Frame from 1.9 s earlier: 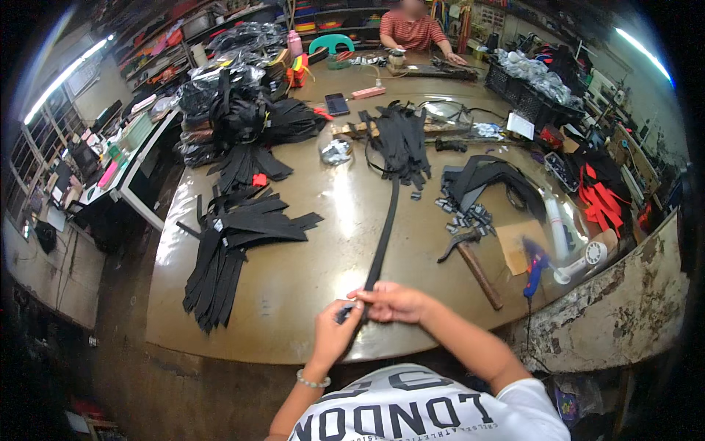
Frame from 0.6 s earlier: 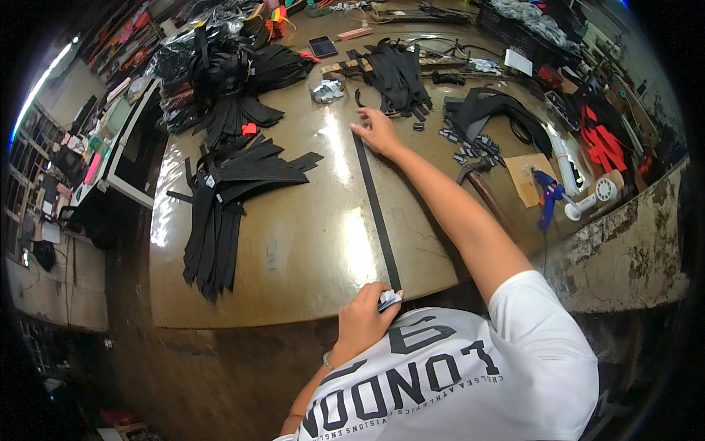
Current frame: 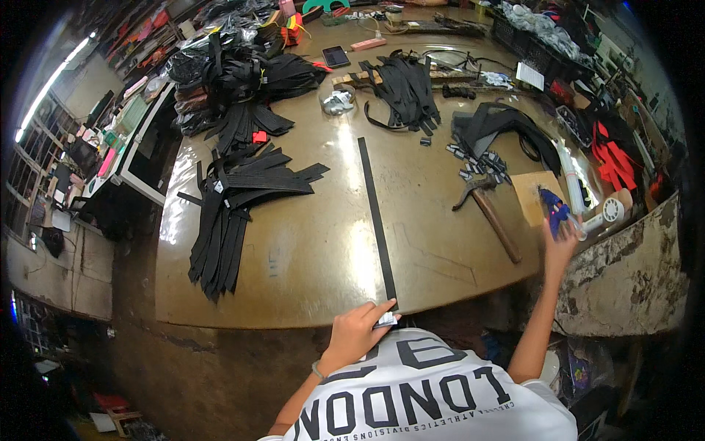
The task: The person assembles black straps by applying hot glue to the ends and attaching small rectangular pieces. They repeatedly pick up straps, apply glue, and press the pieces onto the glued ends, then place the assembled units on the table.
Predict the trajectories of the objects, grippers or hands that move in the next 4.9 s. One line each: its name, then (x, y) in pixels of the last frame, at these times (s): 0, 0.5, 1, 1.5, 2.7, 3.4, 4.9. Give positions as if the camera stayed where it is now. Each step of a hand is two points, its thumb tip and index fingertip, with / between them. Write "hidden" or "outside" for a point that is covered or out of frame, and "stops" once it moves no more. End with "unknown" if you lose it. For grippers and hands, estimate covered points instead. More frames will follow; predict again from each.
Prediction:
wide black V-shaped strap: hidden hidden hidden hidden (454, 77) (384, 237) (381, 238)
blue hot glue gun: (555, 209) (428, 232) (414, 220) (542, 181) (546, 195) (546, 195) (558, 200)
bunch of white printed labels: (387, 320) (386, 322) (386, 322) (382, 323) (385, 323) (387, 321) (361, 250)
left hand: (393, 321)/(395, 300) (395, 324)/(394, 308) (391, 325)/(394, 309) (391, 322)/(389, 309) (388, 330)/(392, 308) (395, 322)/(394, 309) (364, 255)/(367, 232)
right hand: (555, 219)/(568, 218) (430, 244)/(436, 218) (413, 235)/(419, 208) (532, 186)/(539, 189) (471, 76)/(463, 66) (386, 239)/(387, 228) (547, 202)/(558, 207)

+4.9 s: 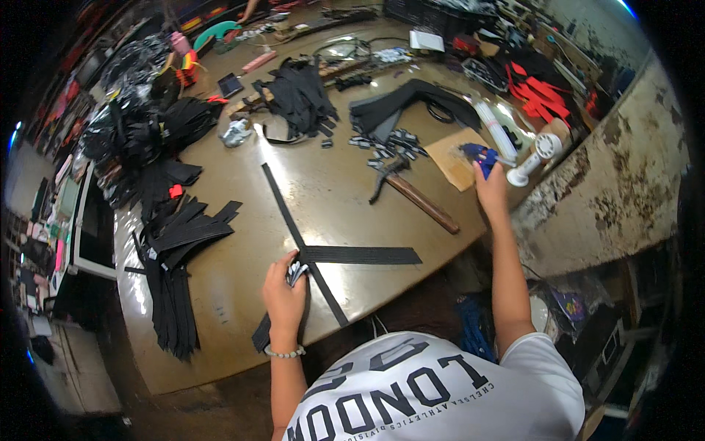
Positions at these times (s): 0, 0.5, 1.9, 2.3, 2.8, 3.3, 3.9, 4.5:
narrow black strap: (302, 246) (302, 246) (302, 246) (302, 246) (302, 246) (302, 246) (310, 259) (311, 261)
wide black V-shaped strap: (308, 255) (312, 254) (308, 252) (308, 252) (308, 252) (308, 252) (315, 267) (317, 267)
blue hot glue gun: (480, 157) (315, 224) (487, 161) stops
bunch of white printed labels: (295, 271) (300, 270) (257, 280) (253, 276) (272, 289) (289, 278) (299, 281) (303, 281)
small gray folded tag: hidden hidden hidden hidden (385, 161) (351, 245) (356, 269) hidden
left hand: (300, 275)/(294, 253) (304, 271)/(299, 257) (264, 265)/(254, 252) (261, 262)/(257, 252) (285, 278)/(282, 269) (302, 269)/(299, 276) (313, 277)/(305, 273) (312, 280)/(306, 270)
right hand: (473, 160)/(488, 160) (331, 231)/(338, 203) (413, 166)/(412, 173) (349, 159)/(348, 157) (360, 166)/(366, 164) (340, 249)/(340, 238) (349, 277)/(347, 269) (345, 315)/(332, 304)

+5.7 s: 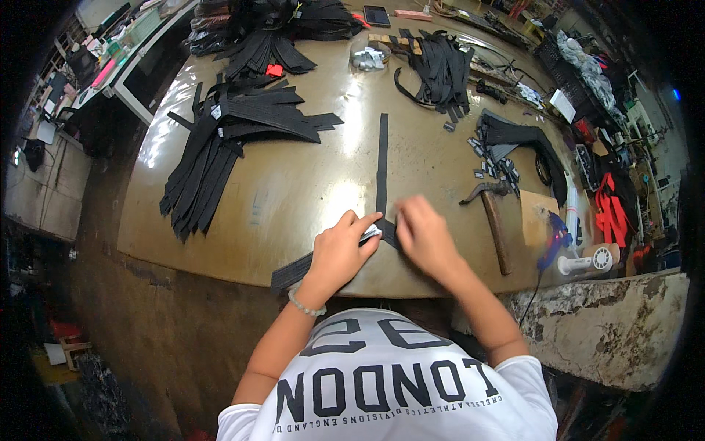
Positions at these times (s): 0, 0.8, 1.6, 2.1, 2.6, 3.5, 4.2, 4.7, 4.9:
narrow black strap: (381, 193) (383, 195) (400, 168) (391, 192) (384, 238) (386, 238) (390, 233) stops
wide black V-shaped strap: (382, 226) (383, 225) (392, 192) (383, 230) (387, 227) (389, 228) (388, 222) stops
blue hot glue gun: (557, 234) (557, 234) (557, 234) (557, 234) (557, 234) (557, 234) (526, 209) (430, 199) (431, 217)
wooden-handled hammer: (495, 223) (465, 221) (499, 218) stops
bunch of white printed labels: (370, 233) (353, 239) (355, 219) (358, 236) (365, 225) (376, 233) stops
left hand: (374, 238)/(378, 219) (352, 246)/(355, 230) (368, 231)/(363, 229) (375, 242)/(368, 229) (372, 229)/(363, 220) (371, 239)/(384, 222) (370, 243)/(375, 226) stops
right hand: (403, 223)/(399, 210) (454, 233)/(455, 238) (458, 217)/(458, 207) (388, 228)/(384, 231) (395, 232)/(388, 203) (393, 276)/(381, 263) (522, 223)/(526, 212) (428, 211)/(441, 185) (428, 226)/(441, 200)

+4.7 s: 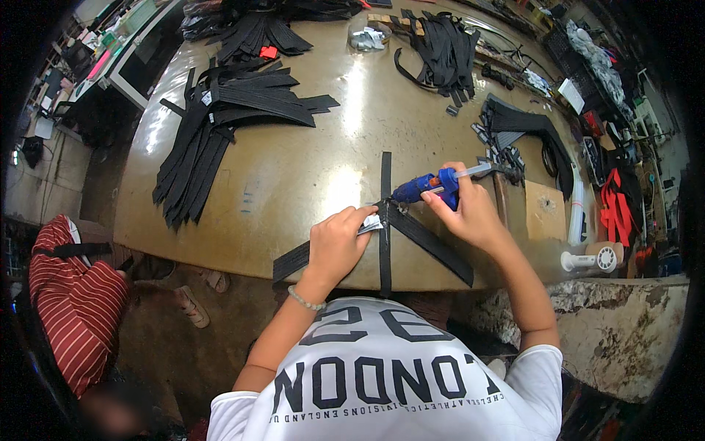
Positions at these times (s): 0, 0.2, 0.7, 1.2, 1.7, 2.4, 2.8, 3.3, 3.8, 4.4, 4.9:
blue hot glue gun: (430, 187) (430, 207) (565, 210) (564, 229) stops
bunch of white printed labels: (370, 224) (370, 224) (315, 205) (364, 215) (359, 217) (365, 230) (362, 233) (366, 221) (348, 196) (345, 221) (361, 213)
single white printed label: hidden hidden hidden (387, 222) (410, 213) (402, 234) (404, 233) (403, 222) (389, 213) stops
left hand: (369, 229)/(373, 211) (368, 228)/(374, 211) (338, 204)/(344, 181) (371, 193)/(379, 169) (385, 217)/(388, 209) (393, 234)/(391, 229) (393, 234)/(388, 233) (388, 224)/(380, 222) (373, 197)/(352, 196) (362, 230)/(352, 220) (373, 218)/(367, 209)
right hand: (427, 199)/(442, 173) (427, 216)/(442, 188) (559, 212)/(560, 216) (390, 234)/(387, 219) (422, 221)/(427, 213) (406, 242)/(402, 224) (408, 238)/(403, 227) (401, 225)/(404, 225) (385, 215)/(398, 224) stops

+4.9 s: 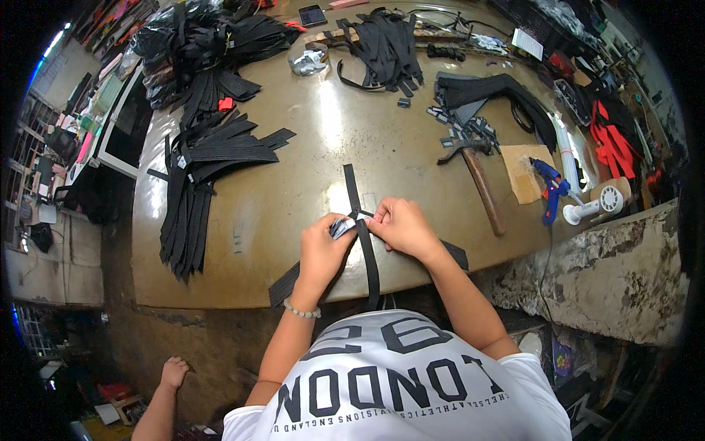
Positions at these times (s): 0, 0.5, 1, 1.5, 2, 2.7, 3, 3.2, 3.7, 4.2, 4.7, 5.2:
narrow black strap: (362, 228) (363, 216) (347, 187) (350, 189) (350, 189) (350, 189) (354, 183) (355, 183) (168, 151) stops
wide black V-shaped strap: (358, 216) (358, 219) (357, 223) (357, 225) (356, 230) (361, 223) (358, 224) (360, 228) (176, 155) stops
wooden-handled hammer: (480, 183) (480, 183) (480, 183) (480, 183) (385, 234) (458, 197) stops
bunch of white printed labels: (342, 227) (347, 224) (356, 236) (356, 237) (325, 248) (353, 228) (334, 236) (336, 240) (155, 177) (335, 106) (339, 163) (333, 237)
single white printed label: (365, 218) (364, 224) (363, 231) (363, 231) (363, 231) (366, 227) (368, 226) (369, 231) (183, 163) stops
narrow black strap: (352, 84) (352, 84) (352, 84) (352, 84) (352, 84) (352, 84) (352, 84) (352, 84) (352, 84) (356, 85) (366, 143) (352, 203)
left hand: (354, 230)/(346, 222) (360, 225)/(342, 228) (356, 244)/(355, 212) (351, 246)/(352, 216) (330, 249)/(322, 236) (366, 229)/(347, 221) (344, 236)/(333, 220) (348, 244)/(337, 233) (167, 170)/(164, 169) (326, 98)/(335, 74) (353, 164)/(332, 171) (348, 232)/(335, 238)
right hand: (366, 222)/(379, 224) (367, 202)/(357, 193) (381, 185)/(367, 164) (433, 212)/(438, 189) (384, 251)/(406, 245) (441, 247)/(448, 233) (383, 313)/(376, 318) (387, 298)/(380, 314) (387, 291)/(385, 296) (394, 283)/(392, 284) (401, 292)/(399, 289) (388, 323)/(379, 316)

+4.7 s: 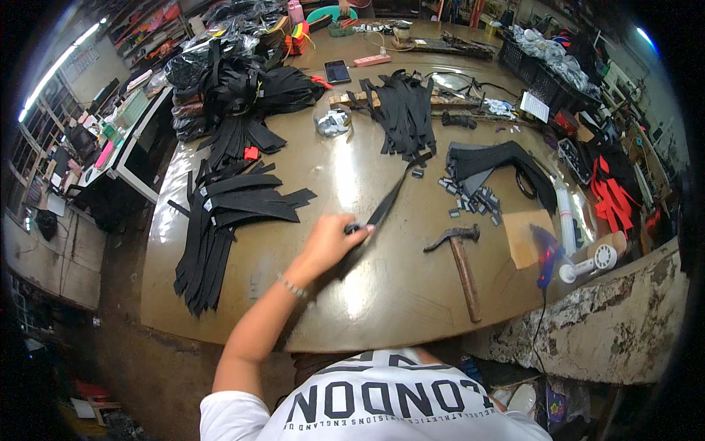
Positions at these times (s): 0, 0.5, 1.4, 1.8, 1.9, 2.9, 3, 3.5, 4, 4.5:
blue hot glue gun: (548, 249) (548, 249) (548, 249) (548, 249) (548, 249) (548, 249) (548, 249) (548, 249) (410, 263) (397, 251)
bunch of white printed labels: (355, 227) (344, 294) (345, 291) (345, 291) (342, 290) (365, 338) (365, 338) (360, 351) stops
narrow black strap: (381, 212) (365, 267) (367, 264) (365, 263) (364, 266) (362, 258) stops
left hand: (368, 229)/(348, 234) (359, 291)/(346, 295) (360, 292)/(345, 293) (357, 289)/(344, 292) (355, 288)/(343, 293) (365, 340)/(367, 327) (364, 342)/(367, 327) (371, 353)/(365, 340) stops
right hand: (401, 345)/(399, 342) (387, 373)/(379, 367) (385, 374)/(380, 367) (376, 360)/(377, 356) (378, 357)/(381, 355) (356, 201)/(370, 200) (355, 192)/(370, 192) (556, 269)/(566, 276) (416, 276)/(423, 248) (396, 264)/(407, 239)

